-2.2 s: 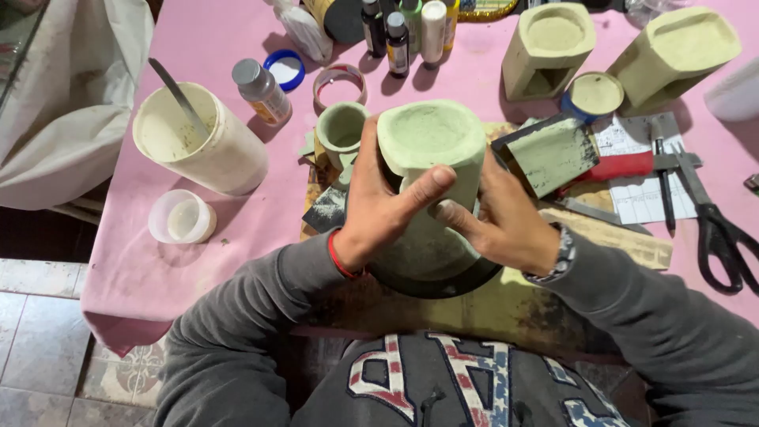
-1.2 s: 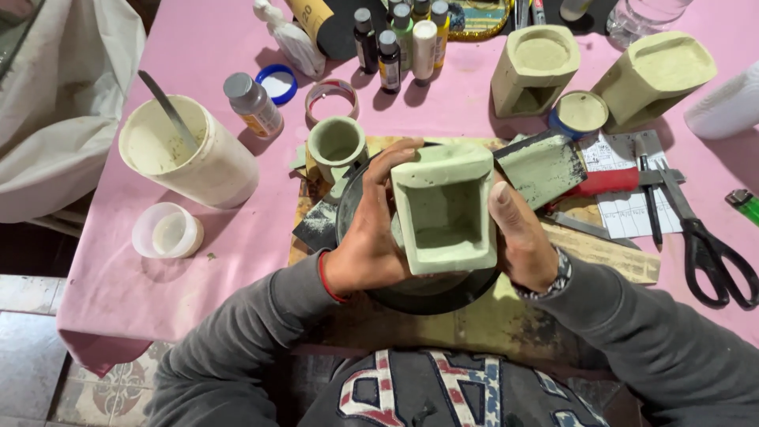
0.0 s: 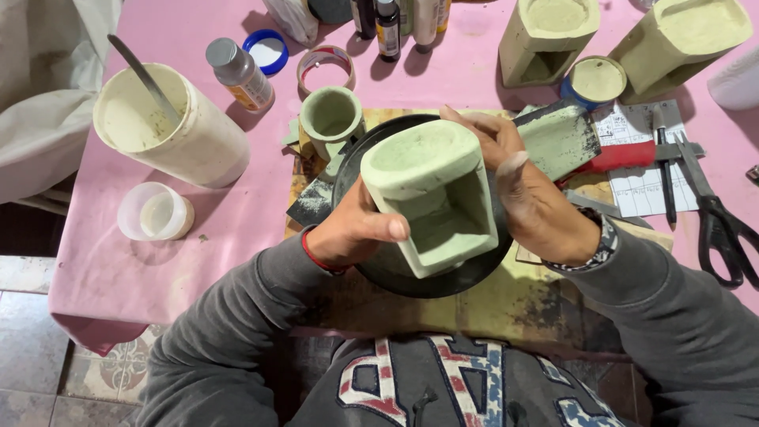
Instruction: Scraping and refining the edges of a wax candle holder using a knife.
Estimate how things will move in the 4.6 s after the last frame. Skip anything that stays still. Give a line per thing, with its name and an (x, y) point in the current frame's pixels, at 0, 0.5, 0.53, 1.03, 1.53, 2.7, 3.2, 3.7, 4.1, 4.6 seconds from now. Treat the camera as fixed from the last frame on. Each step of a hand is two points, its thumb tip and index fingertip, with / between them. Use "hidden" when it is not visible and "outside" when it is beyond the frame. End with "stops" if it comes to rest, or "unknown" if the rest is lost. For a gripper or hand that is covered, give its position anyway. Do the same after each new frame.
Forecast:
pale green square candle holder: (431, 196) (416, 195) (416, 195) (417, 192) (392, 189) (416, 200) (423, 216) (417, 216) (423, 231) (425, 231)
wooden-handled knife: (574, 198) (574, 198) (574, 198) (574, 198) (574, 198) hidden (573, 144) (566, 181) (589, 216) (566, 238)
black sandpaper sheet coated in green dust: (557, 140) (557, 140) (557, 140) (557, 140) (557, 140) hidden (534, 163) stops
left hand: (402, 229)/(431, 153) (381, 216)/(419, 131) (382, 216)/(418, 129) (335, 156)/(409, 138) (300, 151)/(418, 144) (366, 174)/(411, 165) (372, 177)/(418, 175) (369, 164)/(415, 171) (382, 190)/(422, 190) (394, 192)/(434, 197)
right hand: (518, 168)/(443, 119) (594, 98)/(568, 88) (598, 96)/(575, 86) (663, 99)/(637, 86) (677, 142)/(649, 153) unknown

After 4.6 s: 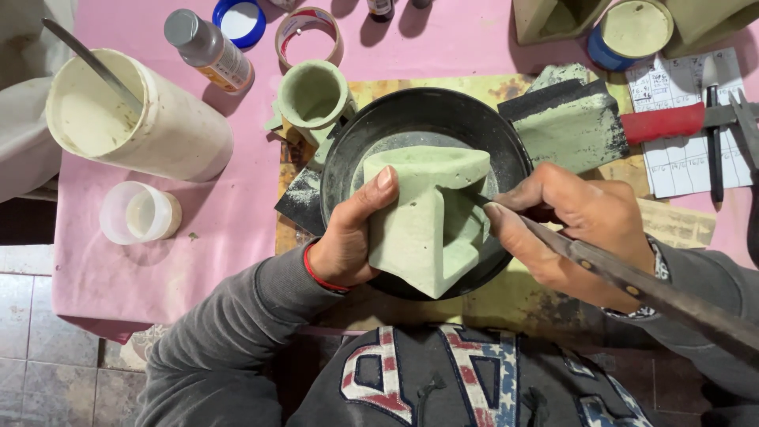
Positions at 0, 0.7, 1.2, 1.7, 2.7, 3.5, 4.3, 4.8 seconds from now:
wooden-handled knife: (599, 264) (584, 262) (579, 277) (580, 288) (572, 308) (596, 269) (583, 283) (563, 340)
left hand: (387, 174)/(440, 172) (397, 182)/(452, 177) (392, 180)/(442, 179) (390, 183)/(440, 182) (384, 195)/(438, 179) (380, 176)/(431, 160) (381, 170)/(439, 155) (379, 189)/(435, 141)
right hand: (494, 219)/(507, 210) (486, 230)/(502, 221) (487, 242)/(502, 232) (488, 244)/(504, 238) (489, 265)/(502, 258) (499, 237)/(508, 234) (491, 255)/(491, 232) (471, 263)/(489, 258)

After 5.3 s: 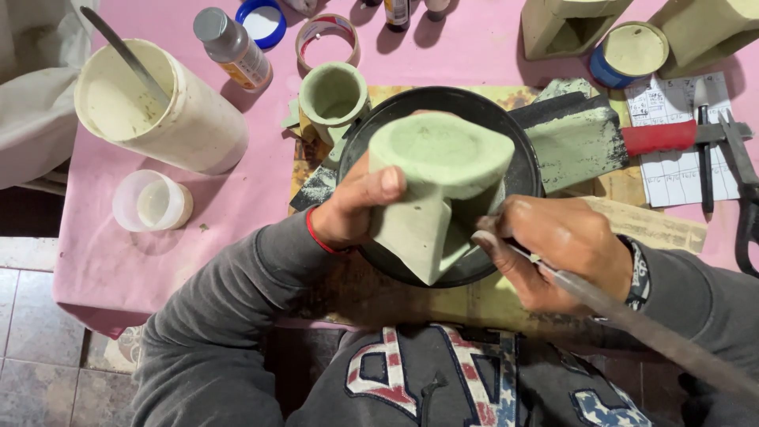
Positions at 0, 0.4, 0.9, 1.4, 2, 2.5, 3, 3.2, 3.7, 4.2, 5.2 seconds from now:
wooden-handled knife: (581, 292) (595, 275) (588, 267) (575, 284) (582, 280) (587, 272) (586, 265) (575, 277) (577, 281) (583, 276) (583, 272)
left hand: (391, 180)/(448, 136) (384, 174)/(435, 131) (384, 174)/(440, 135) (387, 175)/(438, 128) (391, 176)/(441, 131) (384, 182)/(437, 125) (391, 173)/(448, 136) (396, 176)/(449, 144) (390, 178)/(445, 140) (383, 173)/(438, 138) (384, 179)/(445, 133)
right hand: (485, 236)/(504, 240) (487, 233)/(507, 235) (480, 228)/(503, 230) (471, 242)/(497, 247) (475, 236)/(501, 238) (477, 239)/(501, 237) (481, 234)/(507, 235) (478, 241)/(502, 241) (476, 240)/(497, 243) (474, 237)/(502, 243) (477, 231)/(499, 236)

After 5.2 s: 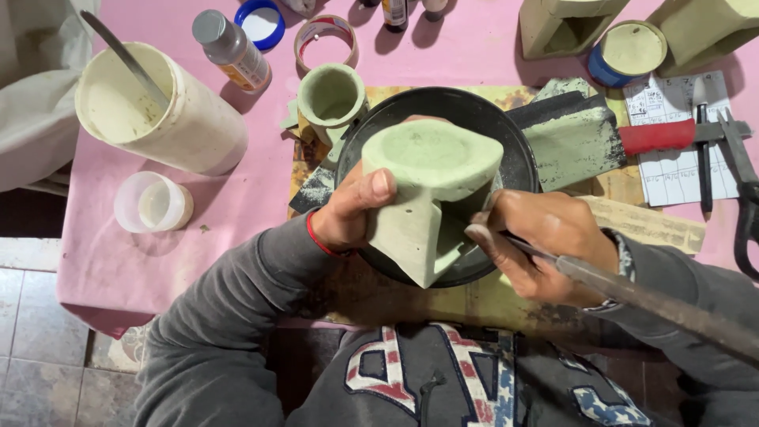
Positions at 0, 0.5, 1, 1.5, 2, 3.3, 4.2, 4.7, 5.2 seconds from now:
wooden-handled knife: (581, 272) (593, 258) (580, 277) (570, 278) (571, 277) (582, 276) (584, 273) (596, 284) (585, 310)
left hand: (383, 179)/(443, 133) (384, 187)/(440, 132) (392, 187)/(448, 131) (393, 193)/(446, 129) (393, 187)/(443, 130) (400, 194)/(451, 135) (386, 199)/(447, 138) (385, 209)/(448, 140) (384, 202)/(446, 137)
right hand: (476, 231)/(498, 235) (481, 221)/(498, 223) (481, 220)/(496, 223) (471, 235)/(489, 238) (473, 230)/(489, 236) (488, 217)/(502, 227) (479, 239)/(503, 241) (494, 260)/(494, 243) (497, 274)/(471, 243)

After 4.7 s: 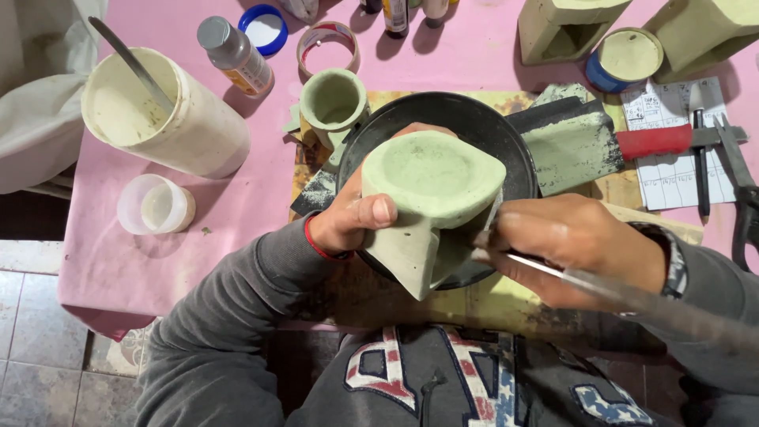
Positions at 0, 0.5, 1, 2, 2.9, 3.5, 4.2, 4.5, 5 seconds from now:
pale green square candle holder: (428, 208) (428, 205) (427, 199) (424, 190) (413, 182) (417, 185) (402, 174) stops
wooden-handled knife: (593, 283) (582, 309) (575, 300) (666, 195) (601, 246) (600, 248) (695, 156) (688, 159) (673, 171)
left hand: (386, 209)/(447, 144) (386, 202)/(445, 142) (388, 200)/(443, 136) (381, 147)/(432, 140) (383, 144)/(432, 124) (394, 157)/(441, 130) (333, 97)/(405, 113) (335, 99)/(406, 110) (321, 99)/(410, 112)
right hand: (493, 261)/(492, 244) (496, 275)/(470, 244) (484, 260)/(473, 244) (590, 178)/(546, 163) (527, 211)/(529, 224) (526, 202)/(523, 197) (754, 130)/(691, 150) (725, 131)/(658, 146) (713, 143)/(656, 159)

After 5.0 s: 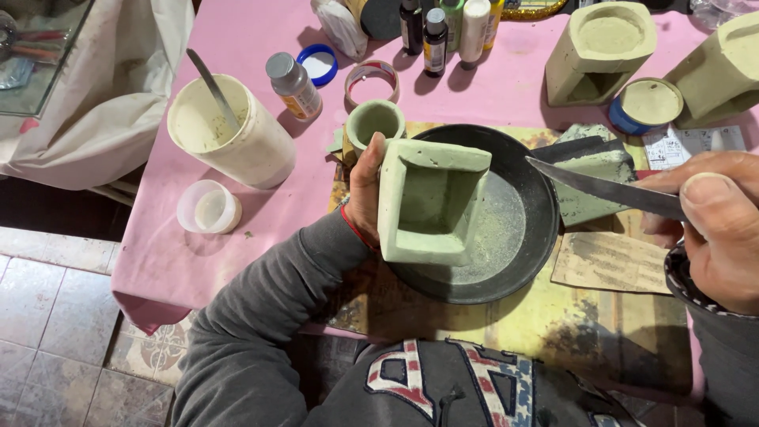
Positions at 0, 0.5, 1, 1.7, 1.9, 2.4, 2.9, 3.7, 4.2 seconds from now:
pale green square candle holder: (434, 202) (434, 200) (461, 185) (494, 197) (477, 214) (454, 202) (458, 208) stops
wooden-handled knife: (676, 208) (673, 209) (665, 174) (590, 187) (570, 197) (617, 256) (585, 301) stops
left hand: (374, 133)/(445, 149) (373, 133)/(446, 149) (422, 229)/(452, 129) (457, 202)/(483, 149) (433, 171)/(475, 188) (427, 204)/(450, 151) (440, 219)/(450, 148) (441, 222)/(451, 146) (442, 221)/(456, 145)
right hand: (707, 184)/(661, 199) (700, 189)/(654, 202) (636, 138)/(590, 137) (563, 169)/(531, 153) (540, 186)/(520, 164) (670, 249)/(613, 228) (547, 272)/(517, 254) (547, 271)/(529, 268) (541, 246)/(523, 245)

